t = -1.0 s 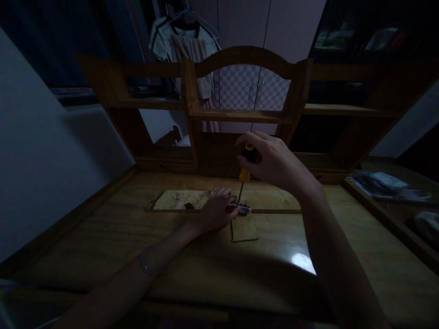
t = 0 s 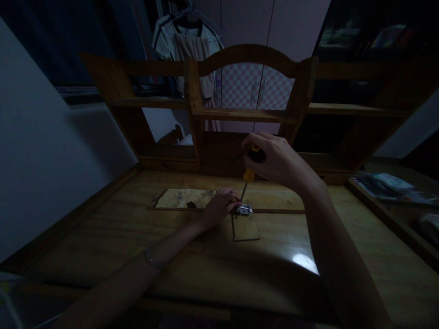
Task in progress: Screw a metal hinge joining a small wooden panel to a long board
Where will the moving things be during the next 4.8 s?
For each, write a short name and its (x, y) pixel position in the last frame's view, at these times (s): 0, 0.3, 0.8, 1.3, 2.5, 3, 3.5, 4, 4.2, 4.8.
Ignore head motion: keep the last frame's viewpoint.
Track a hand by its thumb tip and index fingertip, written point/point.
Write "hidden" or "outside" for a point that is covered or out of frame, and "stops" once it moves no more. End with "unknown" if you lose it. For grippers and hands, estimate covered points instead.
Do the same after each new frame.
yellow and black screwdriver: (250, 171) (250, 170) (251, 171) (258, 168) (302, 160) (295, 162) (288, 164) (265, 174) (258, 177) (252, 179)
small metal hinge: (245, 209) (244, 210) (244, 210) (245, 210) (255, 216) (249, 211) stops
left hand: (241, 203)/(240, 204) (241, 202)/(240, 203) (242, 205)/(238, 204) (244, 203)/(240, 204) (175, 186)/(170, 186) (238, 215)/(241, 213) (248, 214)/(244, 213) stops
right hand: (249, 158)/(243, 151) (249, 157)/(244, 149) (251, 158)/(246, 151) (259, 152)/(252, 145) (309, 139)/(304, 128) (297, 142)/(291, 133) (291, 146)/(286, 137) (266, 157)/(260, 152) (257, 162)/(251, 156) (251, 165)/(245, 159)

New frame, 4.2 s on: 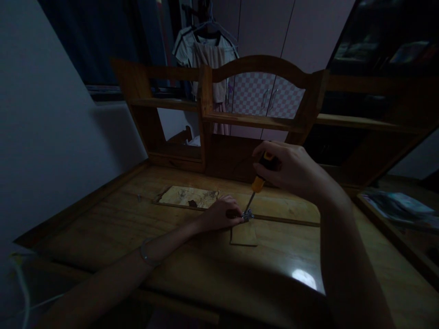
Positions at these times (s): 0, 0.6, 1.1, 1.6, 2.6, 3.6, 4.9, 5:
yellow and black screwdriver: (259, 181) (254, 183) (254, 185) (261, 185) (301, 177) (293, 176) stops
small metal hinge: (248, 216) (247, 215) (247, 215) (246, 216) (256, 224) (252, 214) stops
right hand: (260, 166)/(255, 160) (254, 169)/(248, 163) (255, 173)/(249, 166) (260, 170)/(257, 166) (307, 157)/(301, 149) (296, 158)/(293, 152) stops

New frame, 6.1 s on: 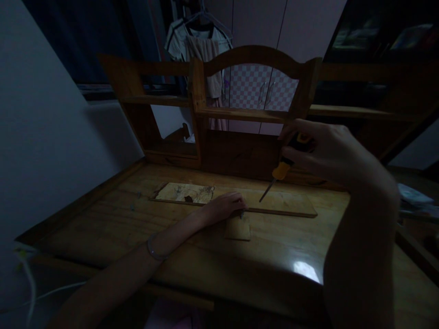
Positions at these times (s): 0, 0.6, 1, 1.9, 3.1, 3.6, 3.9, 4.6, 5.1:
yellow and black screwdriver: (283, 169) (282, 169) (281, 169) (278, 169) (273, 171) (273, 170) (274, 171) (296, 170) (301, 174)
left hand: (243, 209)/(246, 210) (244, 209)/(245, 212) (243, 208)/(244, 209) (245, 207)/(246, 210) (245, 205)/(245, 206) (244, 206)/(248, 210) (243, 199)/(245, 202) (142, 184)/(140, 184) (115, 198)/(112, 199)
right hand: (285, 150)/(282, 143) (283, 151)/(280, 143) (283, 151)/(280, 144) (280, 152)/(276, 146) (275, 153)/(270, 148) (276, 153)/(270, 147) (277, 152)/(271, 146) (302, 147)/(297, 140) (307, 148)/(304, 140)

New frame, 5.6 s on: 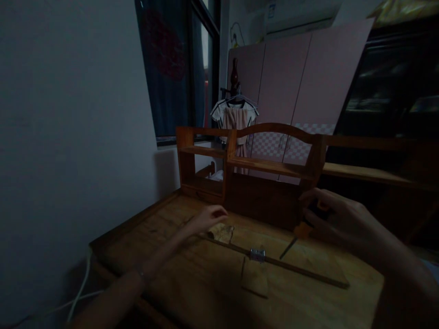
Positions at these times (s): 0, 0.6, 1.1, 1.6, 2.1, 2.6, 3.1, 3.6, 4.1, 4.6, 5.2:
yellow and black screwdriver: (304, 229) (321, 218) (301, 206) (274, 213) (271, 217) (271, 218) (273, 221) (269, 219) stops
left hand: (226, 218)/(226, 218) (265, 253)/(267, 256) (264, 252)/(265, 254) (262, 253)/(264, 253) (262, 253)/(263, 253) (263, 253)/(263, 253) (263, 254)/(263, 252) (263, 254)/(263, 252) (264, 254)/(263, 253) (266, 258)/(265, 252) (262, 257)/(269, 246)
right hand: (307, 211)/(303, 205) (324, 206)/(323, 200) (301, 199)/(304, 186) (272, 206)/(276, 200) (269, 207)/(275, 202) (264, 208)/(274, 206) (266, 208)/(277, 208) (270, 214)/(265, 203) (265, 210)/(263, 201) (265, 207)/(265, 201) (269, 204)/(265, 200)

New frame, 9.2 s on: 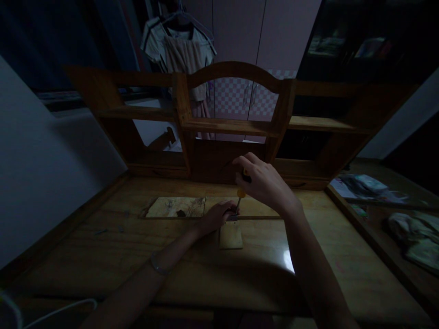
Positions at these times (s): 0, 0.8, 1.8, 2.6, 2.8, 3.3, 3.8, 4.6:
left hand: (234, 212)/(239, 213) (234, 213)/(238, 213) (237, 215)/(238, 212) (237, 213)/(242, 203) (237, 212)/(242, 203) (235, 209)/(237, 201) (238, 211)/(239, 203) (237, 213)/(239, 209)
right hand: (239, 175)/(234, 166) (240, 175)/(237, 172) (233, 177)/(233, 167) (236, 174)/(230, 157) (236, 173)/(229, 154) (236, 171)/(230, 153) (238, 171)/(230, 155) (240, 170)/(233, 154)

